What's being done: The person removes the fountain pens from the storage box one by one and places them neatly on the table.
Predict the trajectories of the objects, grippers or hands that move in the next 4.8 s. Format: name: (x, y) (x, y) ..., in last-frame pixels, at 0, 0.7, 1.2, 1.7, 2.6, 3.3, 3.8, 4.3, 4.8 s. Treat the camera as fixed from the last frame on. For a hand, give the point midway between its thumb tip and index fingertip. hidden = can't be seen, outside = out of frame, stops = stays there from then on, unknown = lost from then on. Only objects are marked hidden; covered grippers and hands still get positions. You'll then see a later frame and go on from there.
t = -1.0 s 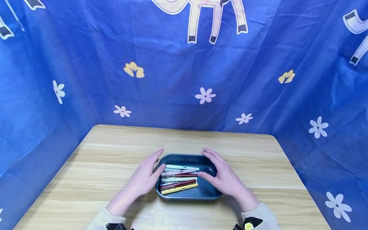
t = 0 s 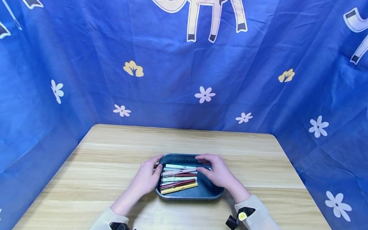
right hand: (187, 164) (185, 164) (182, 164) (179, 166) (180, 169) (181, 167) (181, 166) (179, 166) (184, 162)

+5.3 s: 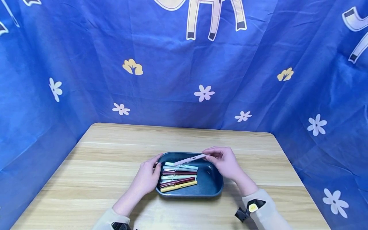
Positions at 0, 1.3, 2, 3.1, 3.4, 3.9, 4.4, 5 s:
pale pink fountain pen: (190, 159) (228, 151) (236, 152) (238, 160) (239, 160) (240, 161) (240, 161) (236, 161)
right hand: (194, 156) (231, 149) (239, 153) (238, 161) (238, 162) (238, 162) (238, 162) (233, 155)

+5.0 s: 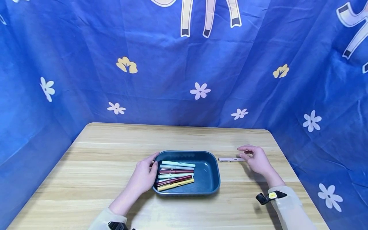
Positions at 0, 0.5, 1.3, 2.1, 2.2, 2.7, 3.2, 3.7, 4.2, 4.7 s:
right hand: (230, 153) (219, 149) (203, 148) (191, 151) (190, 152) (184, 155) (179, 159) (176, 162) (175, 166) (174, 166)

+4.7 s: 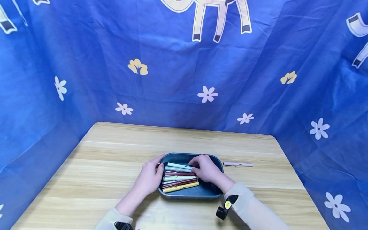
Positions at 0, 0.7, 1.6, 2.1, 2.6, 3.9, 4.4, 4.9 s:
mint green fountain pen: (183, 166) (184, 166) (191, 159) (197, 155) (206, 153) (231, 157) (240, 160) (242, 165)
right hand: (180, 168) (180, 167) (187, 157) (195, 153) (205, 152) (231, 157) (240, 160) (242, 166)

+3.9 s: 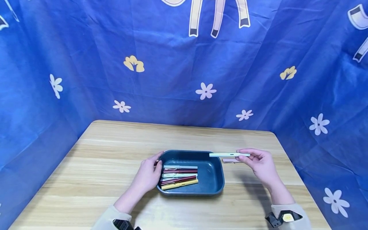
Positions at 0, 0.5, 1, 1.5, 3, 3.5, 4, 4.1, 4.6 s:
mint green fountain pen: (229, 155) (241, 157) (243, 162) (243, 168) stops
right hand: (230, 155) (239, 158) (241, 163) (241, 167) stops

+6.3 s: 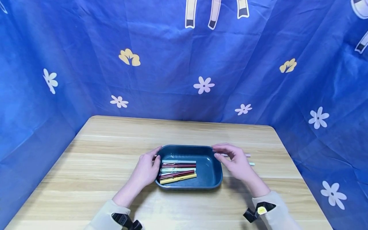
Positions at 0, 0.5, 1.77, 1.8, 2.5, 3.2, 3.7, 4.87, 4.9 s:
right hand: (205, 152) (196, 152) (178, 156) (178, 156) (175, 161) (175, 164) (176, 163) (175, 157) (175, 157)

